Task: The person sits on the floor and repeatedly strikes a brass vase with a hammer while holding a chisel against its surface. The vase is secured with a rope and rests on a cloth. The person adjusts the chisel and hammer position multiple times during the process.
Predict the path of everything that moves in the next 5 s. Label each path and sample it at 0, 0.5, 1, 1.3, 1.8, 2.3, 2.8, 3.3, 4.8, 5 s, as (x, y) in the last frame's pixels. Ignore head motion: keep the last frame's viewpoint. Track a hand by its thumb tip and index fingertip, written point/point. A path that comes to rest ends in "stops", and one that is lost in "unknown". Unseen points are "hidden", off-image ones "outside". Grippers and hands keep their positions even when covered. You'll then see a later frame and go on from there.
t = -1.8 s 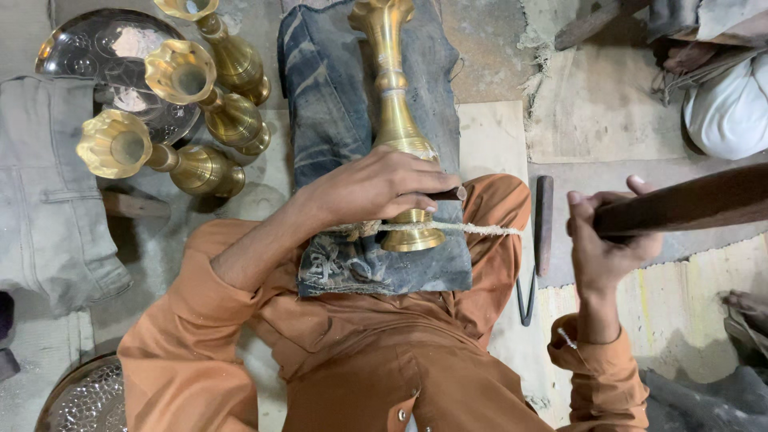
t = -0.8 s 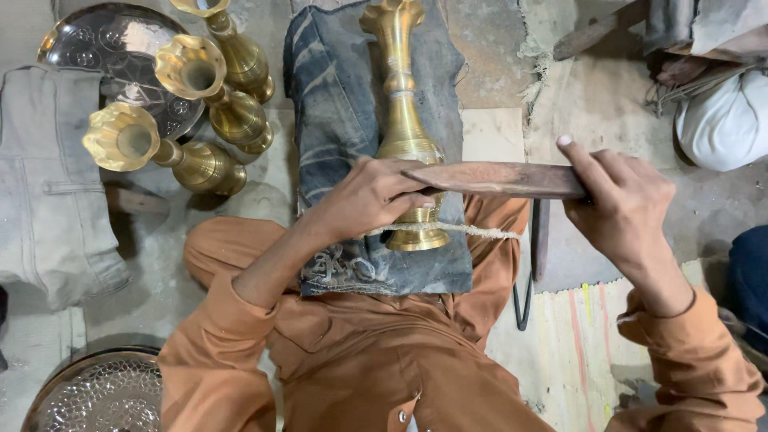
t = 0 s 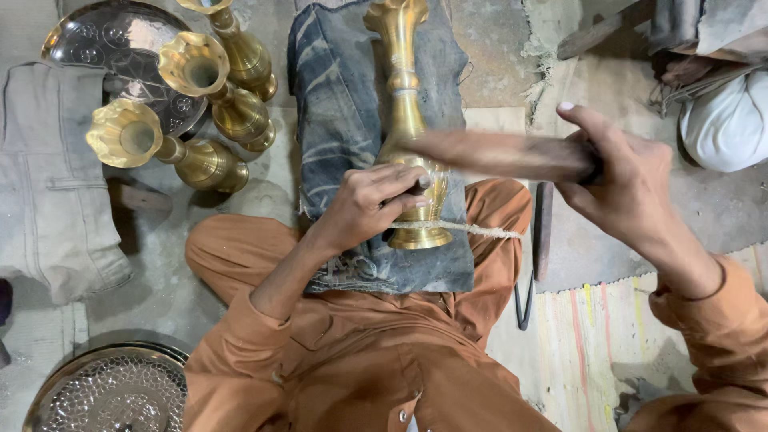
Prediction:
flat wooden hammer stick: (510, 155) (535, 124) (519, 125) (487, 142) (475, 157) (476, 165) (536, 175) (516, 207) (476, 164) (472, 160)
small metal chisel: (419, 184) (415, 185) (408, 196) (403, 196) (395, 204) (393, 204) (368, 153) (433, 182) (404, 184) (385, 192)
left hand: (420, 201)/(423, 171) (419, 204)/(420, 174) (414, 208)/(413, 188) (412, 211)/(412, 192) (401, 215)/(404, 199) (404, 216)/(402, 200) (385, 181)/(380, 147) (425, 204)/(450, 168) (413, 199)/(413, 169) (406, 196)/(402, 176)
right hand: (553, 172)/(562, 114) (548, 165)/(566, 121) (541, 175)/(549, 114) (540, 160)/(530, 124) (535, 166)/(513, 121) (544, 169)/(529, 125) (510, 238)/(531, 228) (496, 258)/(524, 219) (532, 185)/(543, 115) (534, 167)/(514, 111)

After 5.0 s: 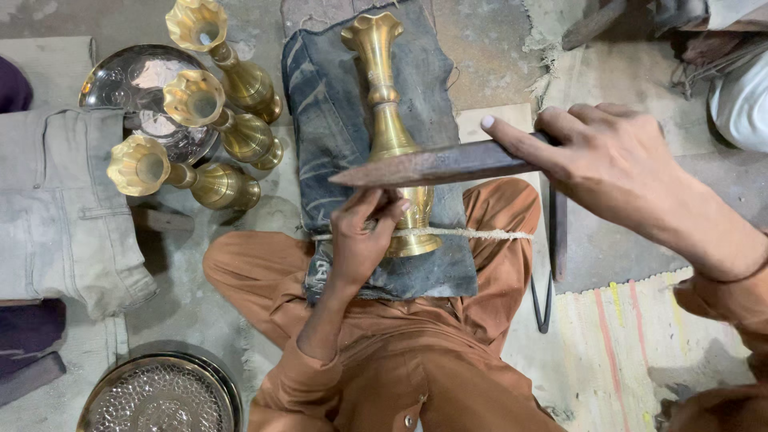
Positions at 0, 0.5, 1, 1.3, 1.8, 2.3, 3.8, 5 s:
flat wooden hammer stick: (468, 162) (426, 131) (413, 140) (385, 150) (458, 163) (480, 184) (497, 136) (410, 125)
small metal chisel: (386, 199) (374, 207) (367, 209) (369, 208) (381, 202) (419, 177) (379, 184) (370, 188)
left hand: (408, 202)/(402, 183) (389, 201)/(380, 197) (390, 204)/(378, 203) (391, 206)/(378, 198) (403, 200)/(390, 184) (421, 198)/(430, 151) (398, 190)/(382, 161) (395, 192)/(383, 180)
right hand: (535, 164)/(503, 111) (509, 141)/(464, 89) (502, 128)/(444, 58) (488, 152)/(430, 82) (526, 162)/(500, 116) (502, 216)/(512, 176) (556, 175)/(538, 117) (495, 110)/(434, 66)

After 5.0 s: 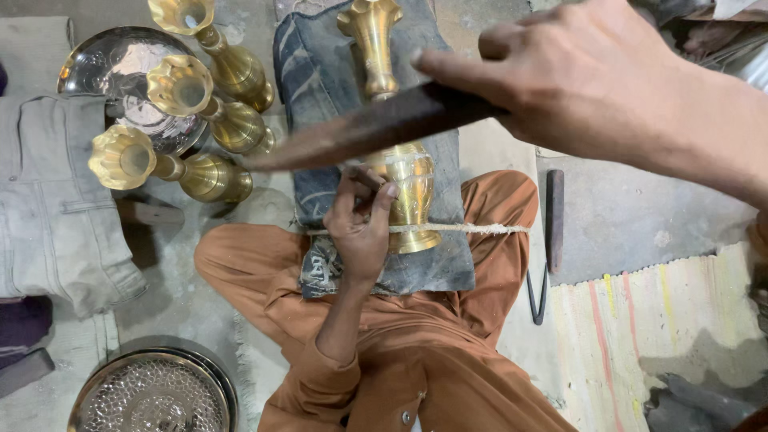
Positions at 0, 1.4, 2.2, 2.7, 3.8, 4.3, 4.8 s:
flat wooden hammer stick: (408, 116) (426, 126) (389, 94) (438, 124) (411, 142) (373, 65) (462, 161)
small metal chisel: (366, 180) (374, 184) (365, 180) (370, 180) (368, 192) (372, 197) (385, 206)
left hand: (392, 184)/(379, 172) (394, 191)/(381, 179) (390, 181)/(364, 158) (395, 181)/(385, 166) (391, 191)/(377, 182) (393, 195)/(378, 189) (402, 197)/(394, 176)
right hand: (496, 101)/(434, 55) (518, 117)/(455, 72) (500, 101)/(451, 59) (511, 116)/(469, 63) (492, 122)/(429, 75) (492, 137)/(459, 61) (544, 166)/(507, 112)

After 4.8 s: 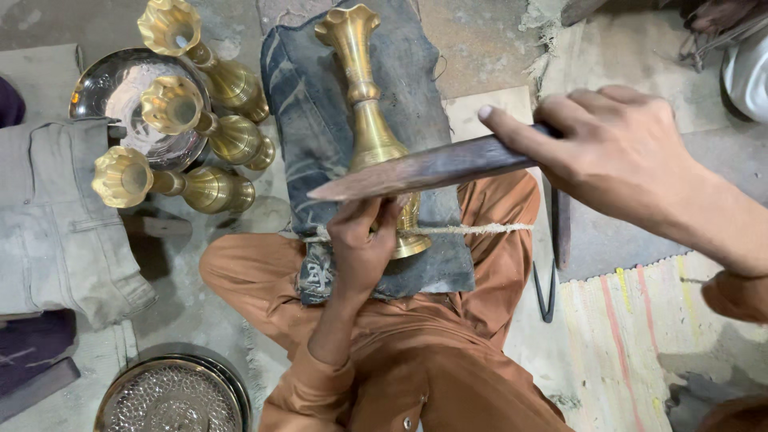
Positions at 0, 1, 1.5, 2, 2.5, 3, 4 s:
flat wooden hammer stick: (456, 161) (499, 154) (545, 77) (505, 138) (557, 78) (520, 153) (510, 113)
small metal chisel: (382, 210) (414, 172) (413, 168) (411, 169) (403, 175) (416, 182) (383, 184)
left hand: (398, 200)/(389, 179) (417, 190)/(423, 159) (415, 188)/(420, 149) (413, 189)/(417, 156) (407, 195)/(409, 160) (414, 201)/(428, 166) (399, 197)/(393, 173)
right hand: (541, 162)/(497, 109) (539, 172)/(561, 127) (546, 160)/(561, 108) (537, 176)/(561, 111) (530, 170)/(554, 126) (536, 183)/(545, 146) (530, 180)/(541, 120)

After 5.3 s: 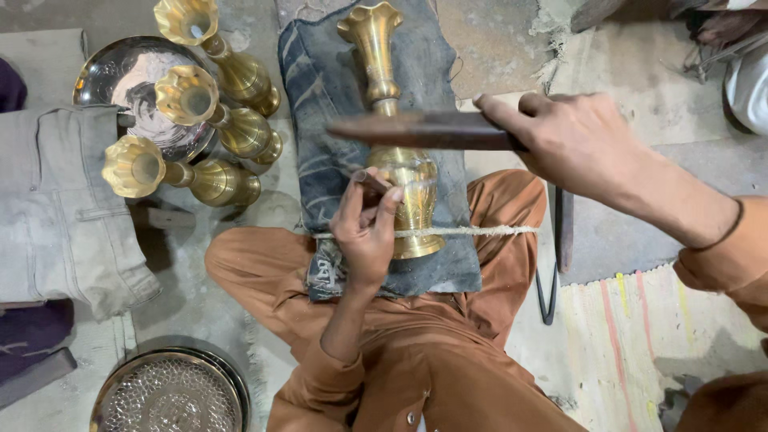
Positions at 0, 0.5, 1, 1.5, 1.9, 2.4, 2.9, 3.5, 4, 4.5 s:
flat wooden hammer stick: (450, 131) (384, 123) (523, 132) (552, 183) (567, 261) (563, 219) (575, 146) (575, 128) (509, 149) (428, 97)
small metal chisel: (373, 184) (378, 191) (338, 191) (386, 247) (391, 255) (398, 266) (367, 210) (417, 195) (410, 193) (397, 193)
brass vase: (394, 151) (394, 151) (394, 151) (390, 136) stops
knotted white rope: (433, 232) (433, 232) (433, 232) (435, 214) (444, 220) (435, 230) (432, 234) (436, 230) stops
left hand: (394, 189)/(376, 165) (395, 195)/(381, 180) (358, 200)/(347, 180) (368, 234)/(393, 210) (376, 231)/(406, 209) (384, 265)/(410, 238) (382, 218)/(378, 194) (427, 209)/(424, 180) (423, 206)/(415, 186) (411, 200)/(399, 182)
right hand: (507, 135)/(476, 91) (489, 142)/(439, 65) (522, 192)/(534, 150) (528, 211)/(546, 189) (535, 260)/(542, 255) (528, 233)/(539, 229) (536, 234)/(531, 193) (568, 234)/(576, 187) (598, 155)/(580, 95) (530, 128)/(496, 54)

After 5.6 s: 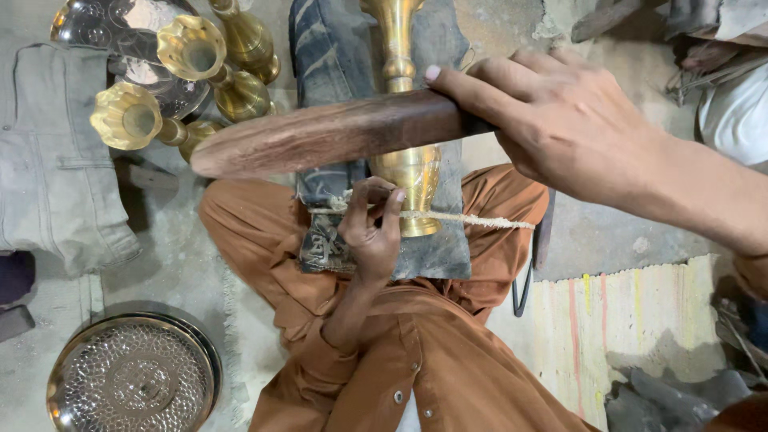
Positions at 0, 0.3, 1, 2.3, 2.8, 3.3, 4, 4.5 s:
flat wooden hammer stick: (384, 125) (465, 128) (493, 130) (454, 115) (422, 117) (459, 114) (493, 141) (498, 158)
small metal chisel: (380, 192) (377, 210) (403, 163) (379, 200) (383, 187) (395, 188) (381, 224) hidden
left hand: (399, 190)/(392, 188) (399, 196)/(386, 189) (414, 179)/(415, 149) (397, 186)/(389, 178) (404, 186)/(395, 182) (412, 191)/(407, 178) (404, 203)/(394, 194) (412, 200)/(410, 181)
right hand: (499, 123)/(433, 61) (502, 124)/(433, 107) (555, 157)/(535, 116) (500, 101)/(424, 85) (530, 91)/(467, 63) (562, 105)/(510, 63) (556, 125)/(482, 99) (586, 155)/(560, 112)

